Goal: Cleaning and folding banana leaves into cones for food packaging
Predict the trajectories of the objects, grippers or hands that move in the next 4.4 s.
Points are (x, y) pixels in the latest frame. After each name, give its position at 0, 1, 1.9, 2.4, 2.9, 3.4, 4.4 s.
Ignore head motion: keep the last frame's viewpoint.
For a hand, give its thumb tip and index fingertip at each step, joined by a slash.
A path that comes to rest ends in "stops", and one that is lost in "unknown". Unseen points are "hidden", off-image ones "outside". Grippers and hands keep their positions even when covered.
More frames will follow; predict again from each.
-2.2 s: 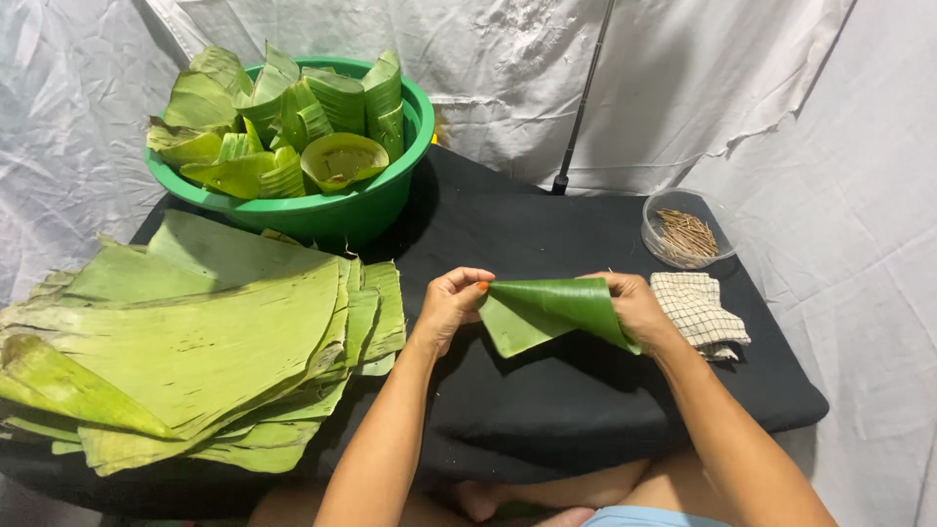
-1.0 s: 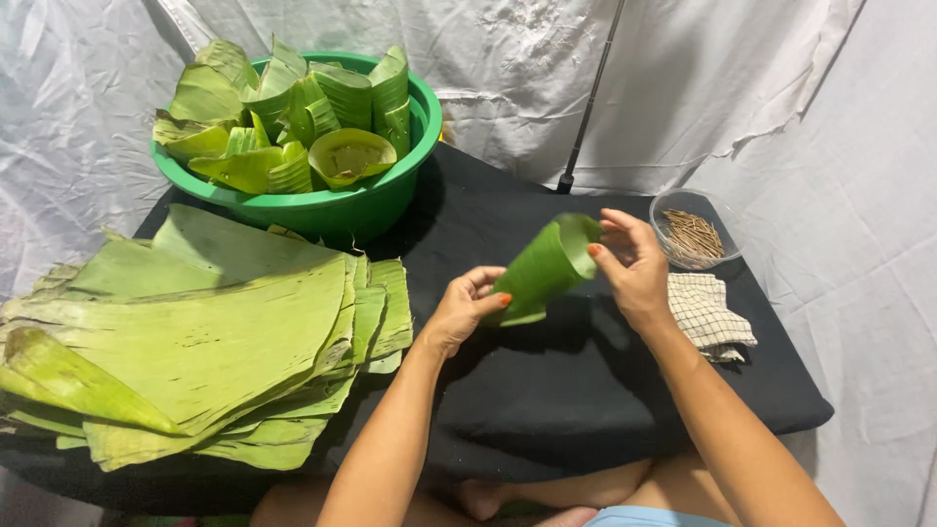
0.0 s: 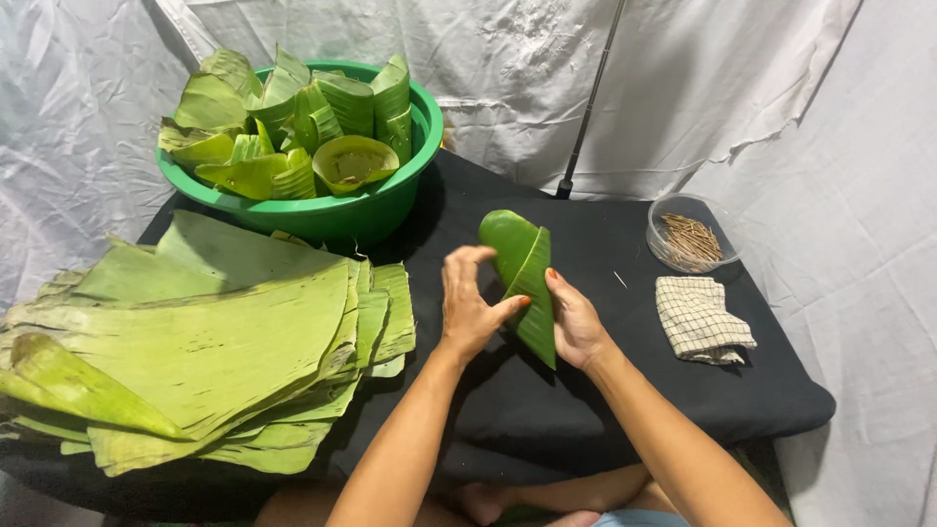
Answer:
rolled dark green banana leaf cone: (526, 281) (502, 282) (493, 281) (492, 285) (497, 289) stops
left hand: (528, 298)/(495, 249) (489, 274)/(438, 234) (510, 298)/(494, 274) (496, 302)/(485, 284) (503, 297)/(504, 276) (500, 294)/(504, 273) (503, 303)/(510, 281)
right hand: (548, 274)/(534, 267) (526, 307)/(521, 297) (539, 308)/(538, 284) (553, 302)/(553, 290) (554, 305)/(553, 294) (584, 293)/(583, 280) (623, 285)/(629, 285)

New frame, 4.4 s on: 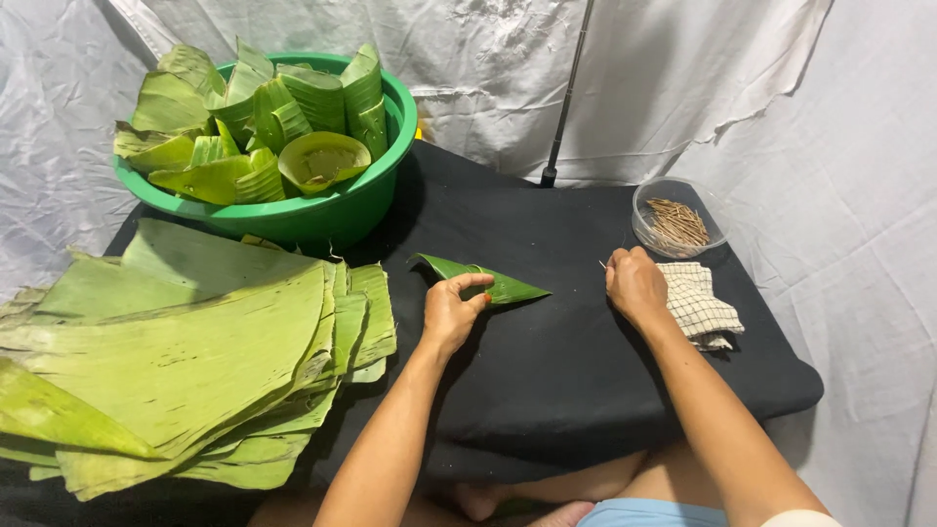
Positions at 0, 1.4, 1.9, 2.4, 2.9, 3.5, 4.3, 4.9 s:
thin wooden toothpick: (603, 265) hidden hidden (501, 302) hidden hidden hidden (499, 288)
left hand: (487, 296)/(493, 273) (485, 295)/(493, 275) (488, 292)/(493, 274) (489, 294)/(494, 275) (494, 301)/(503, 288) (491, 276)/(489, 275) stops
right hand: (608, 272)/(614, 272) (510, 303)/(505, 295) (512, 304)/(513, 300) (509, 307)/(507, 304) (509, 307)/(508, 305) (510, 299)/(513, 299) (505, 302)/(504, 298) (503, 292)/(512, 286)

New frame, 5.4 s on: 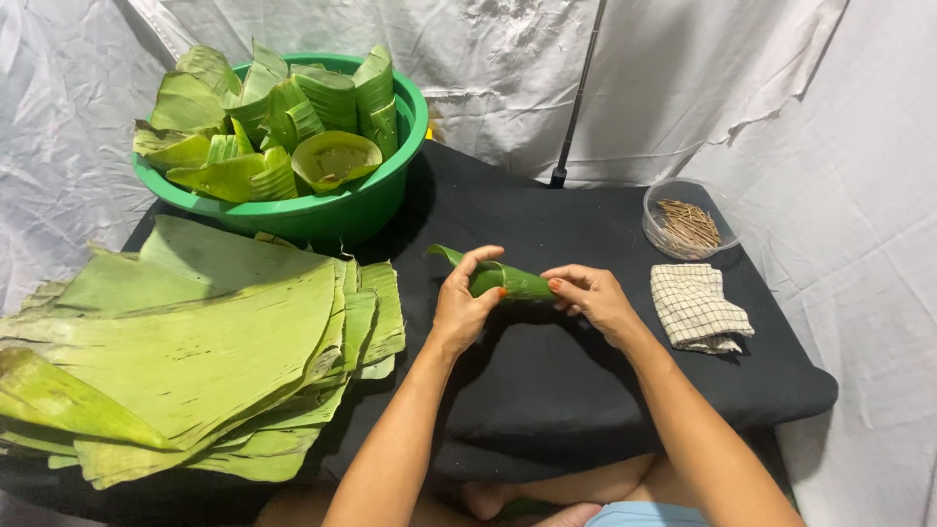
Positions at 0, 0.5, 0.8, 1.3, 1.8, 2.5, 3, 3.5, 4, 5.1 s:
rolled dark green banana leaf cone: (505, 280) (508, 275) (507, 278) (512, 270) (504, 262) (543, 236) (582, 222) (551, 236) (560, 278) (544, 277)
left hand: (503, 291)/(501, 248) (484, 275)/(445, 236) (487, 280)/(483, 267) (485, 283)/(469, 244) (480, 283)/(500, 270) (560, 303)/(590, 291) (604, 270)/(571, 203) (563, 255)/(548, 243) (549, 271)/(547, 292) (510, 315)/(511, 268)
right hand: (549, 284)/(544, 276) (573, 279)/(571, 271) (570, 284)/(569, 273) (575, 277)/(572, 276) (571, 291)/(573, 274) (560, 292)/(564, 268) (561, 305)/(566, 288) (570, 290)/(572, 274) (599, 273)/(613, 241) (598, 282)/(614, 245)

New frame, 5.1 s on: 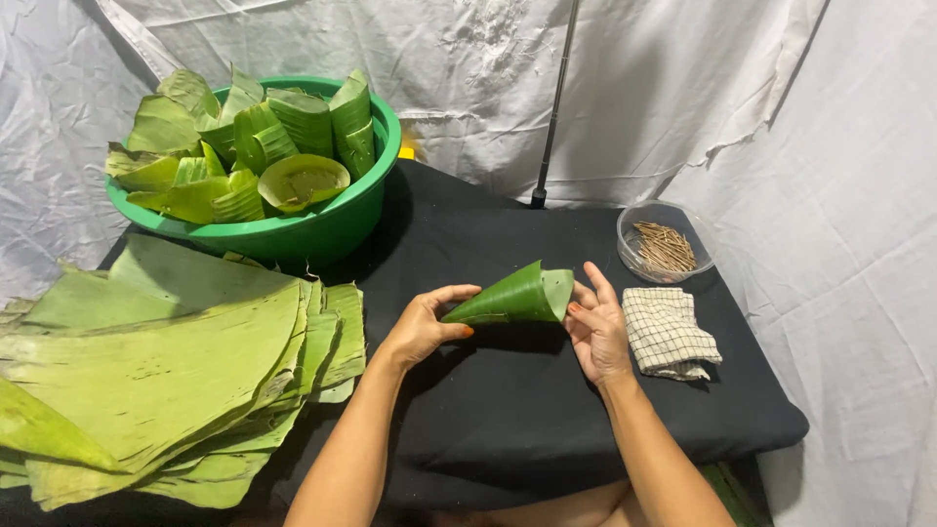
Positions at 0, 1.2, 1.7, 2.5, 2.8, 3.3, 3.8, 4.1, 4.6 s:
rolled dark green banana leaf cone: (515, 297) (536, 307) (545, 308) (520, 252) (510, 235) (477, 126) (395, 88) (380, 114) (382, 131)
left hand: (479, 335)/(482, 288) (467, 301)/(470, 289) (466, 292)/(462, 268) (430, 264)/(426, 247) (419, 235)/(398, 224) (400, 94)/(393, 105) (385, 84)/(379, 70) (376, 121)/(370, 93) (340, 196)/(318, 156)
right hand: (570, 303)/(588, 265) (560, 316)/(560, 291) (578, 281)/(565, 262) (573, 247)/(582, 218) (548, 229)/(521, 221) (495, 117)/(484, 98) (414, 68)/(407, 50) (387, 96)/(380, 90) (399, 101)/(400, 115)

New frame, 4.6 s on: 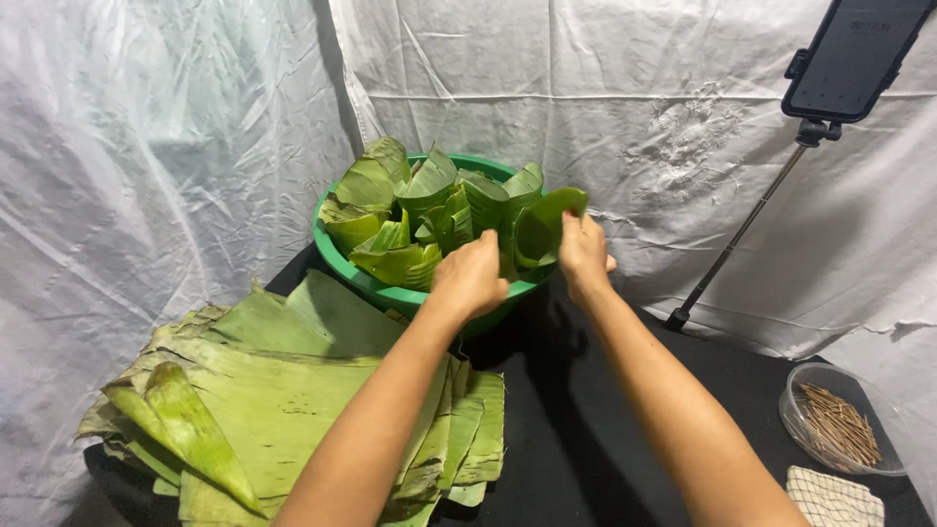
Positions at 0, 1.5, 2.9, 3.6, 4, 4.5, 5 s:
rolled dark green banana leaf cone: (545, 227) (526, 247) stops
flat pale banana leaf with ragged end: (278, 420) (278, 420) (280, 442) (262, 456) (444, 422) (601, 419) (662, 455)
left hand: (500, 285)/(487, 241) (383, 320)/(398, 291) (154, 482)/(130, 444) outside/(102, 481) (313, 471)/(310, 428) (483, 468)/(499, 427) (552, 504)/(551, 454)
right hand: (572, 206)/(563, 215) (494, 320)/(527, 272) (397, 463)/(411, 407) (440, 433)/(436, 404) (590, 455)/(590, 420) (731, 487)/(733, 438) (786, 511)/(785, 471)

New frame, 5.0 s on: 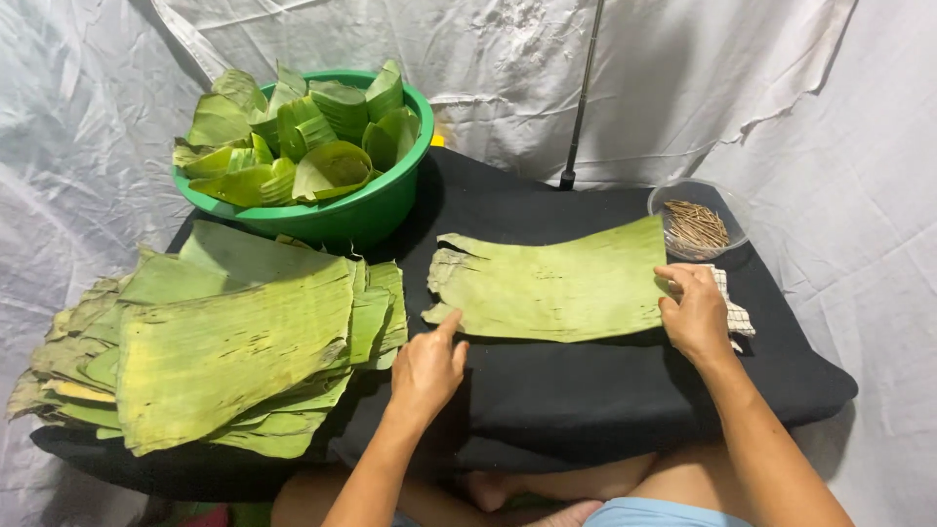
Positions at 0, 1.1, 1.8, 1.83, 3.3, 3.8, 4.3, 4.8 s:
white checkered cloth: (732, 310) (732, 310) (732, 310) (732, 310) (490, 251) (589, 245) (592, 288) (511, 310)
left hand: (469, 351)/(463, 314) (514, 319)/(504, 289) (512, 319)/(502, 284) (512, 318)/(502, 285) (443, 304)/(443, 279) (446, 310)/(444, 285) stops
right hand: (662, 301)/(657, 271) (533, 226)/(530, 224) (729, 200)/(733, 170) (723, 200)/(729, 173) (502, 279)/(482, 259) (594, 279)/(578, 253) (609, 320)/(583, 296) (534, 345)/(505, 323)

